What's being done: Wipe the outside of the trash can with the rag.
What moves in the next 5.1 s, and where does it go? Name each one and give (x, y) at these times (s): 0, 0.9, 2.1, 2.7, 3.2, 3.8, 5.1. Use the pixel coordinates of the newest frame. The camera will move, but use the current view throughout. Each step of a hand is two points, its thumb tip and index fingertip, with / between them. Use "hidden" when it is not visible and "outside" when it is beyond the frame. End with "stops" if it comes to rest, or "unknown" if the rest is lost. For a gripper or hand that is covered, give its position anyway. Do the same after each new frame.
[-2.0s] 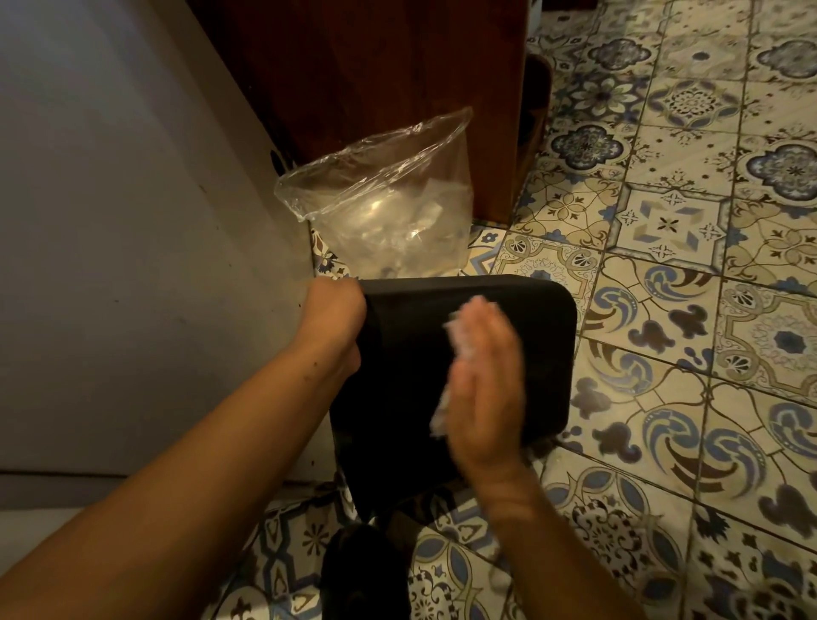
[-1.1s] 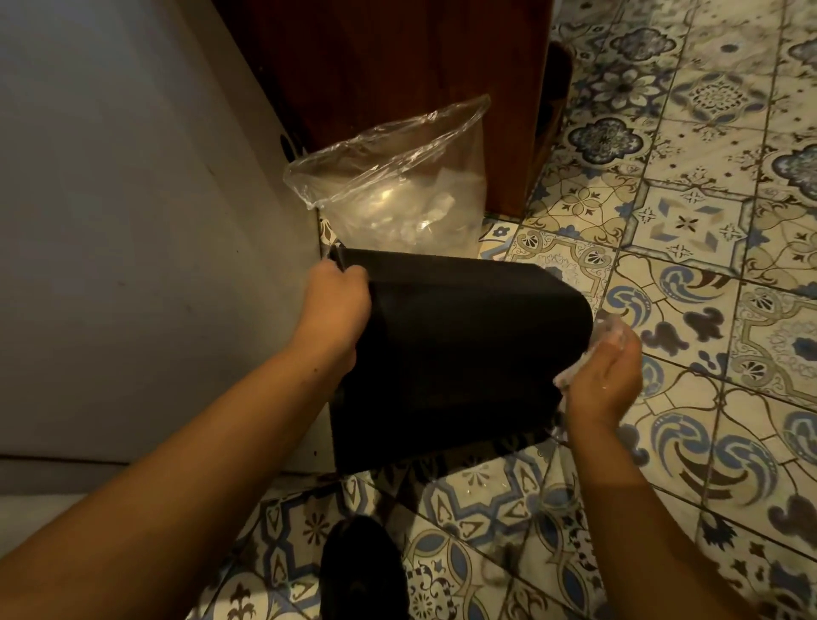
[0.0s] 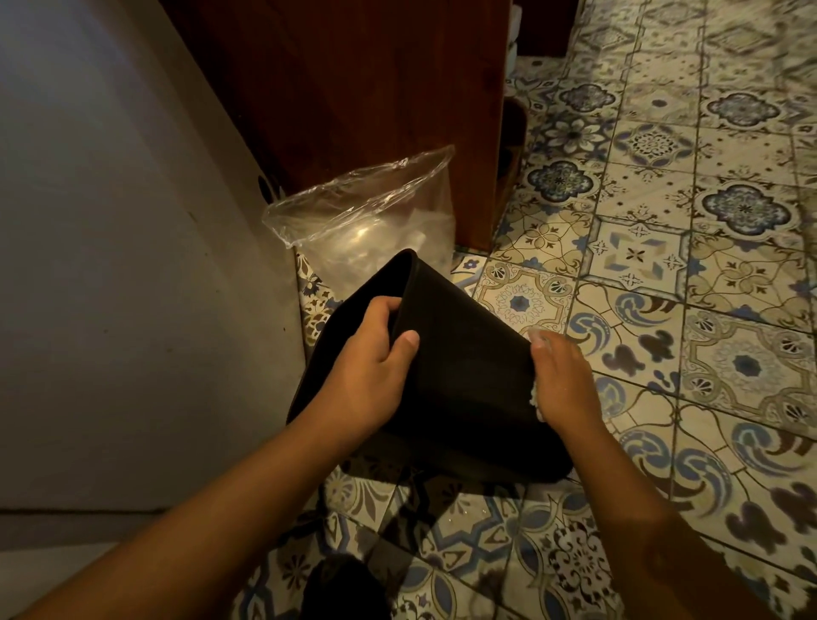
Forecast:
black plastic trash can: (437, 384) (437, 378) (427, 394) (438, 414) (427, 386) (426, 387) (412, 402)
pink rag: (536, 381) (432, 373) (501, 391) (561, 397) (428, 381) (546, 444) (506, 483)
left hand: (410, 326)/(414, 300) (403, 328)/(417, 321) (388, 315)/(410, 313) (419, 322)/(434, 334) (420, 328)/(433, 348) (405, 371)/(421, 353) (391, 378)/(406, 352)
right hand: (537, 334)/(529, 335) (439, 332)/(429, 300) (508, 352)/(505, 335) (576, 343)/(564, 335) (421, 324)/(404, 299) (551, 394)/(539, 409) (526, 444)/(530, 433)

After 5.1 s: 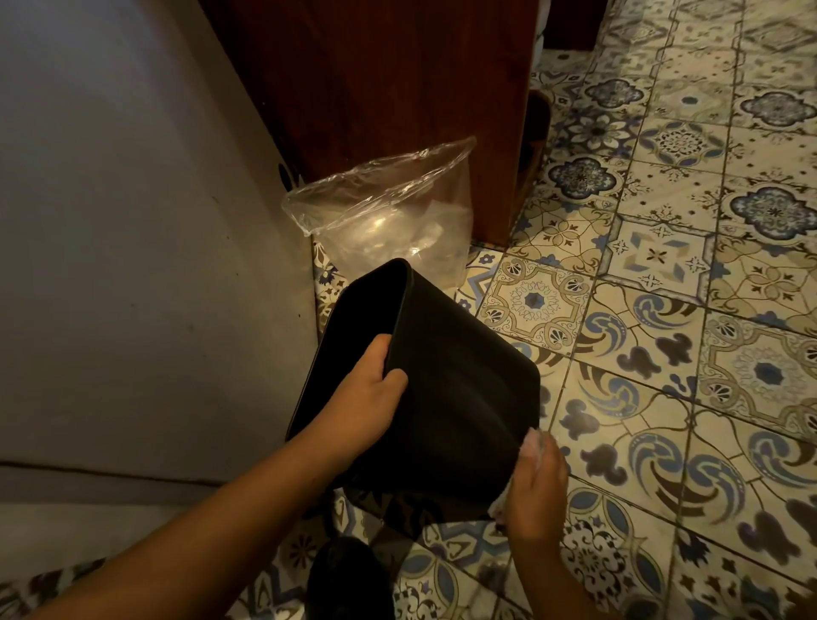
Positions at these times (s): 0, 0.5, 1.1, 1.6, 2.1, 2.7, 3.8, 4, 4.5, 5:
black plastic trash can: (424, 390) (425, 390) (424, 380) (436, 394) (426, 408) (427, 417) (446, 398) (443, 400) (458, 384) (421, 401)
pink rag: (513, 477) (488, 442) (457, 431) (471, 377) (511, 434) (501, 383) (565, 466) (563, 470) (550, 462) (494, 455)
left hand: (405, 364)/(420, 340) (415, 338)/(425, 328) (404, 355)/(425, 341) (409, 374)/(420, 343) (398, 335)/(405, 320) (454, 332)/(462, 328) (459, 312)/(457, 290) (456, 311)/(459, 291) (430, 371)/(452, 341) (438, 329)/(408, 367)
right hand: (535, 439)/(539, 429) (500, 397)/(515, 379) (464, 398)/(469, 351) (471, 337)/(460, 308) (526, 382)/(524, 368) (510, 321)/(493, 303) (597, 427)/(572, 441) (589, 425)/(571, 440) (584, 403)/(568, 399) (517, 412)/(507, 391)

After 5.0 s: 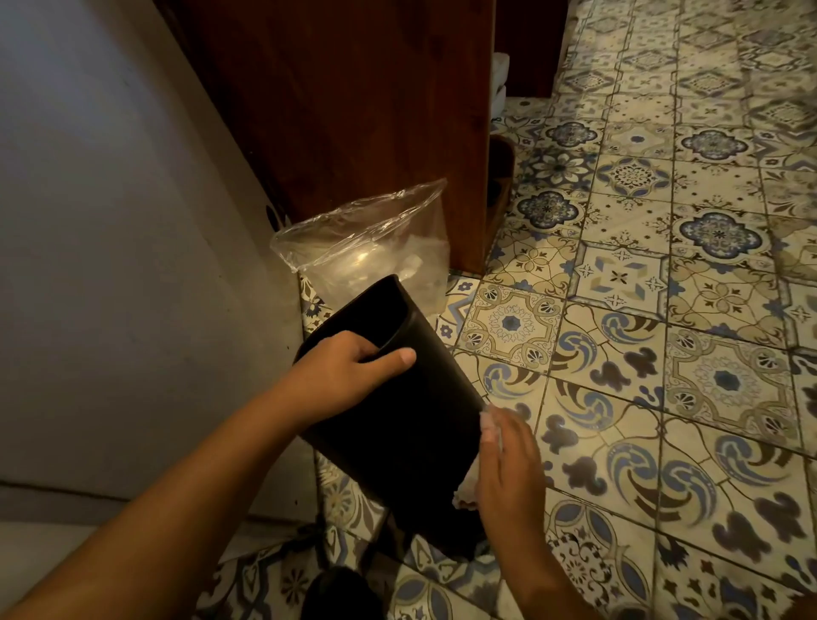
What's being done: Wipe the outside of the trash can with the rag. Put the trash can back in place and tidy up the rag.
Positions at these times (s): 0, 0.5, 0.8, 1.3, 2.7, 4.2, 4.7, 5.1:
black plastic trash can: (402, 415) (405, 390) (379, 392) (356, 418) (414, 366) (364, 378) (387, 415) (387, 384)
pink rag: (475, 467) (423, 445) (406, 422) (486, 498) (498, 494) (558, 379) (572, 395) (566, 384)
left hand: (414, 350)/(389, 386) (402, 338)/(398, 362) (402, 336)/(384, 370) (407, 338)/(395, 357) (420, 380)/(398, 405) (396, 385)/(387, 365) (347, 380)/(351, 366) (342, 357)/(363, 357)
right hand: (492, 424)/(484, 407) (436, 408)/(433, 378) (413, 395)/(422, 355) (503, 454)/(498, 435) (509, 462)/(531, 445) (546, 318)/(529, 325) (536, 363)/(559, 361) (550, 344)/(545, 346)

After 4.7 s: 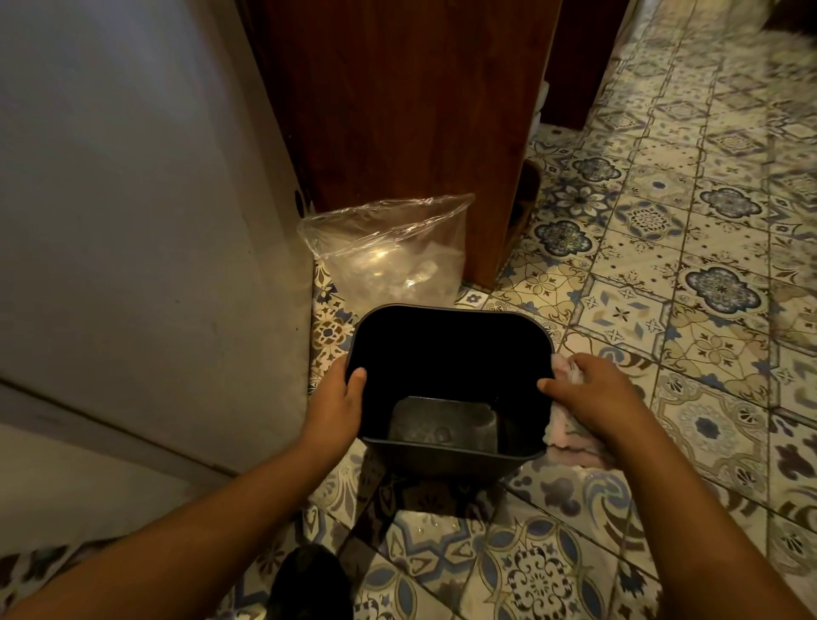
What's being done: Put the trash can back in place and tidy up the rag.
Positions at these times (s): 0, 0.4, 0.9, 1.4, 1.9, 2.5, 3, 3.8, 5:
black plastic trash can: (449, 394) (452, 370) (458, 298) (459, 285) (461, 281) outside stops
pink rag: (566, 415) (562, 405) (567, 301) (558, 301) (558, 300) (586, 282) hidden hidden hidden
left hand: (359, 368)/(363, 356) (358, 346)/(377, 350) (382, 279)/(392, 286) (385, 281)/(394, 289) (385, 281)/(394, 289) (384, 282)/(392, 281) unknown
right hand: (537, 381)/(558, 383) (552, 366)/(547, 367) (551, 280)/(548, 281) (547, 278)/(555, 288) (544, 277)/(544, 279) (587, 241)/(577, 234) unknown

